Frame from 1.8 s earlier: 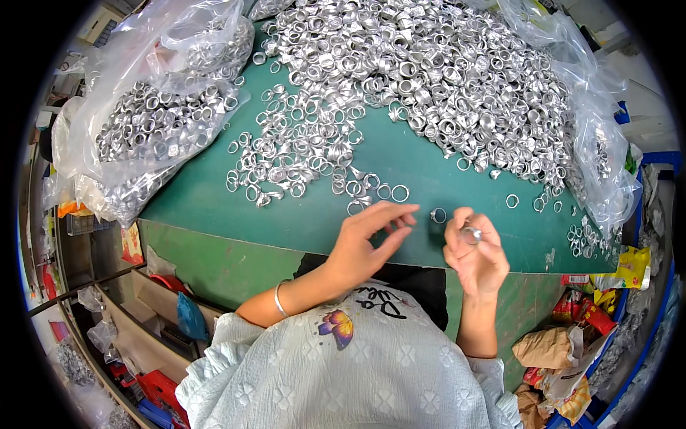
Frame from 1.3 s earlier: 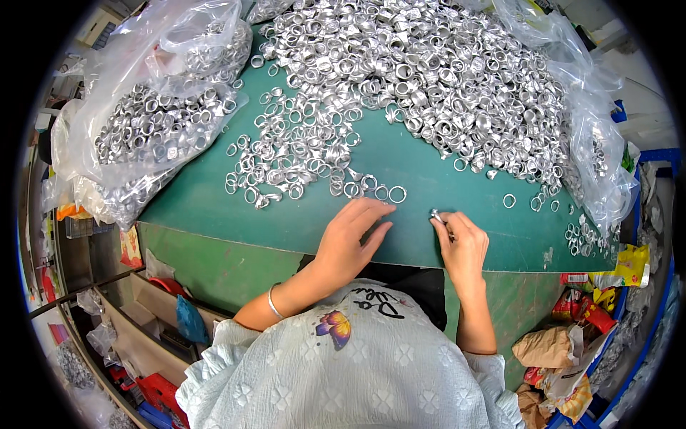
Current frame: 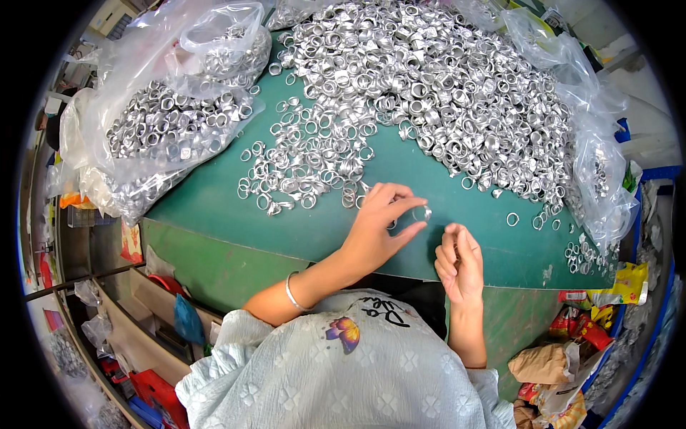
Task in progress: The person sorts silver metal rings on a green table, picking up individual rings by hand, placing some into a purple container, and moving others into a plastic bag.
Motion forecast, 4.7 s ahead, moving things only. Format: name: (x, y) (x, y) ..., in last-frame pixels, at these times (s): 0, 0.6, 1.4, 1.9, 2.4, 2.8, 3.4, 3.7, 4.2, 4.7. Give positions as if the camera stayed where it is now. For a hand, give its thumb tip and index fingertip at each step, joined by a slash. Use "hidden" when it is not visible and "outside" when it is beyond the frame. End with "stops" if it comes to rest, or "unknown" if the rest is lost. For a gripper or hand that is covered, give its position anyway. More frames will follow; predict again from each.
bunch of silver rings: hidden hidden (421, 239) (430, 253) (431, 258) (414, 276) (449, 247) (480, 217) (451, 215) (424, 213)
silver ring: hidden (427, 251) (400, 227) (408, 253) (406, 255) (386, 255) hidden hidden hidden hidden
silver ring: hidden hidden (385, 225) (386, 242) (387, 241) (389, 238) (414, 229) (452, 198) hidden hidden
left hand: (415, 228)/(420, 205) (409, 263)/(424, 235) (378, 231)/(379, 218) (382, 238)/(395, 234) (383, 236)/(397, 235) (388, 236)/(400, 236) (406, 228)/(418, 232) (399, 198)/(425, 204) (369, 203)/(383, 200) (363, 236)/(359, 210)
right hand: (463, 230)/(445, 231) (420, 251)/(414, 243) (401, 229)/(407, 220) (404, 246)/(411, 239) (407, 249)/(410, 242) (395, 254)/(394, 241) (417, 238)/(416, 226) (457, 204)/(453, 200) (551, 44)/(549, 48) (400, 210)/(401, 187)

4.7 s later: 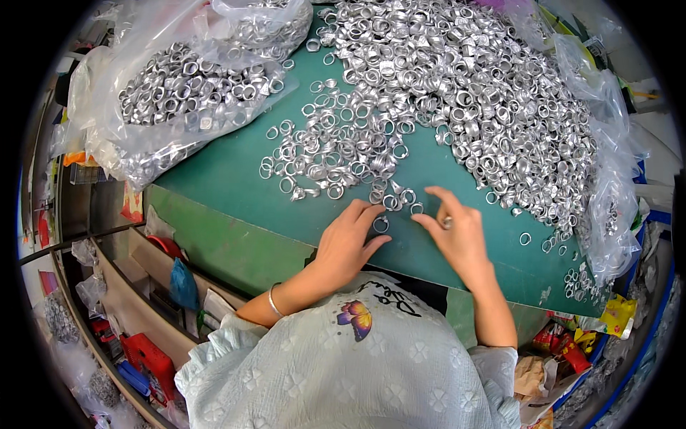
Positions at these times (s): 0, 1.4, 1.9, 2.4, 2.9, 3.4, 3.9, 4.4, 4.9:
bunch of silver rings: (447, 222) hidden hidden hidden (455, 267) (449, 270) (452, 266) hidden hidden
silver ring: (381, 224) (407, 234) (417, 240) (410, 216) (417, 238) (393, 239) (393, 242) hidden hidden
silver ring: (416, 209) (447, 234) (434, 242) (439, 244) (436, 250) (428, 255) (427, 243) hidden hidden
left hand: (384, 234)/(384, 209) (406, 246)/(417, 217) (417, 251)/(420, 229) (399, 214)/(424, 213) (413, 245)/(428, 221) (408, 237)/(419, 227) (399, 239)/(420, 230) (297, 34)/(318, 35) (390, 200)/(379, 134)
right hand: (424, 215)/(429, 192) (451, 241)/(442, 235) (439, 251)/(434, 244) (442, 254)/(438, 245) (438, 258)/(435, 250) (425, 264)/(426, 260) (428, 253)/(429, 249) (429, 218)/(423, 213) (432, 220)/(423, 213)

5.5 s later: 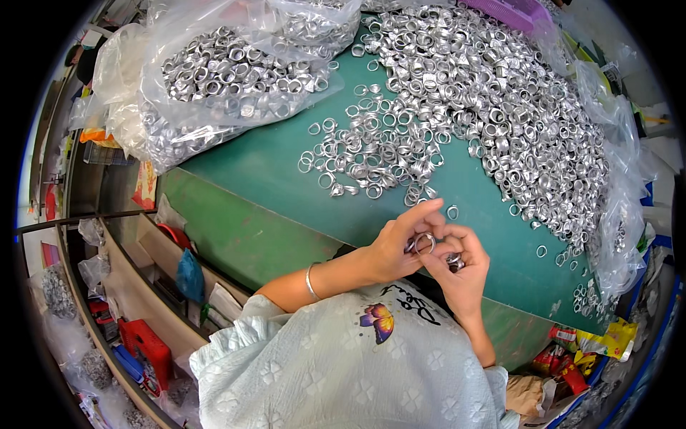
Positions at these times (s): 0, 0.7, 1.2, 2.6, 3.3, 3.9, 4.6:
bunch of silver rings: (454, 262) (481, 257) (466, 261) hidden (543, 275) (540, 251) hidden
silver ring: (424, 242) (459, 229) (440, 237) hidden hidden hidden hidden
left hand: (440, 251)/(437, 198) (424, 199)/(451, 200) (414, 191)/(452, 196) (417, 215)/(421, 197) (405, 215)/(408, 196) (403, 218)/(408, 201) (398, 217)/(404, 200)
right hand: (422, 255)/(436, 231) (455, 238)/(459, 233) (444, 248)/(449, 244) (448, 223)/(454, 219) (539, 258)/(544, 258) (536, 235)/(539, 237) (531, 230)/(533, 234)

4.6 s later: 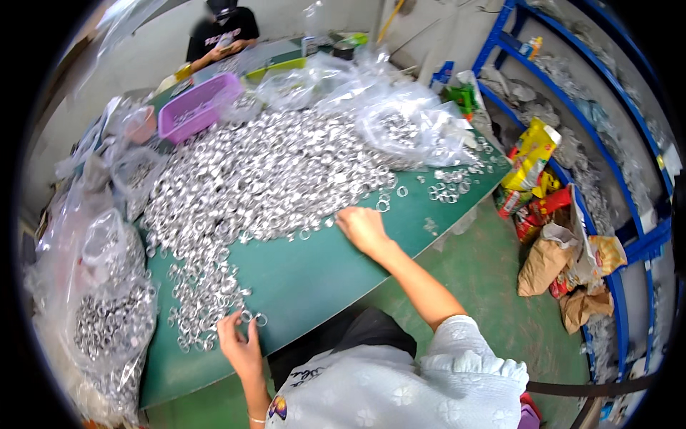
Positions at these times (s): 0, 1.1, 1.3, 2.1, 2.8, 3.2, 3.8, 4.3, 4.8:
bunch of silver rings: hidden (394, 237) (322, 308) (291, 292) (269, 279) (290, 315) (288, 313) (287, 305) hidden
silver ring: (245, 316) (277, 308) (284, 318) hidden hidden hidden hidden hidden hidden
silver ring: hidden (244, 292) (244, 292) (244, 292) (249, 285) (268, 314) (239, 328) (249, 322) hidden
left hand: (252, 324)/(240, 313) (274, 318)/(276, 300) (277, 324)/(283, 310) (264, 323)/(263, 311) (264, 325)/(247, 309) (277, 325)/(263, 305) (236, 328)/(247, 319) (244, 319)/(250, 313) (211, 306)/(213, 299)
right hand: (342, 222)/(347, 222) (373, 236)/(369, 224) (306, 321)/(288, 296) (393, 155)/(397, 141) (251, 284)/(257, 284) (273, 303)/(270, 319) (275, 324)/(267, 305) (277, 310)/(272, 297) (276, 312)/(270, 303)

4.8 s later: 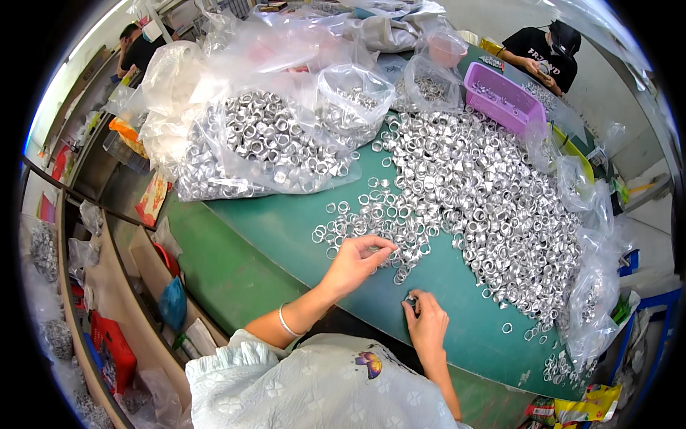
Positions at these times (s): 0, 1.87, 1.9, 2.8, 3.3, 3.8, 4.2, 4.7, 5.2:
bunch of silver rings: hidden (451, 287) (454, 287) hidden hidden (452, 288) (438, 274) (448, 315) (438, 354)
silver ring: hidden hidden hidden hidden (427, 276) (405, 284) (406, 287) (420, 299) (422, 335)
silver ring: hidden hidden hidden hidden hidden hidden (416, 262) (429, 280) (429, 280)
left hand: (388, 253)/(394, 249) (340, 81)/(346, 72) (350, 88)/(355, 79) (405, 280)/(416, 280) (410, 290)/(416, 273) (406, 292)/(415, 281) (405, 299)/(415, 278) (417, 309)/(423, 294) (420, 344)/(423, 330)
right hand: (408, 305)/(414, 296) (434, 280)/(441, 275) (435, 280)/(443, 274) (437, 289)/(441, 281) (432, 276)/(425, 279) (436, 276)/(435, 273) (425, 264)/(426, 263) (427, 310)/(434, 289) (419, 345)/(428, 330)

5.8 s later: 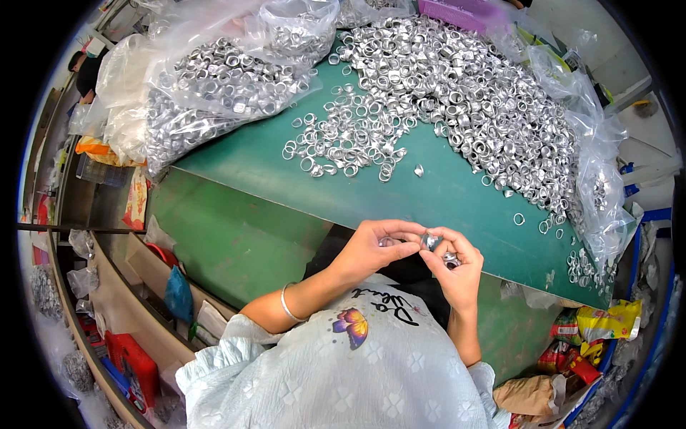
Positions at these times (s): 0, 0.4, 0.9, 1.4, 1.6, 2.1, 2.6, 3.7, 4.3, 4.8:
bunch of silver rings: (451, 260) (454, 246) (456, 223) (457, 202) (457, 194) (441, 207) (423, 221) (421, 221) (418, 215) (415, 218)
silver ring: (430, 242) (434, 228) hidden hidden hidden hidden hidden hidden hidden hidden
silver ring: (419, 171) (419, 171) (419, 171) (419, 171) (419, 171) (421, 197) (401, 199) (407, 195) (401, 190) (402, 196)
left hand: (416, 247)/(424, 231) (421, 225)/(428, 218) (408, 203)/(420, 199) (401, 200)/(414, 200) (395, 206)/(410, 204) (411, 220)/(415, 190) (395, 197)/(407, 197) (407, 208)/(410, 185) (401, 204)/(406, 185) (401, 212)/(407, 189)
right hand: (423, 251)/(430, 232) (427, 239)/(434, 219) (490, 68)/(490, 68) (472, 121)/(468, 118) (434, 189)/(442, 175) (430, 194)/(422, 200) (418, 198)/(407, 203) (414, 196)/(401, 198) (429, 179)/(399, 190) (420, 185)/(399, 194)

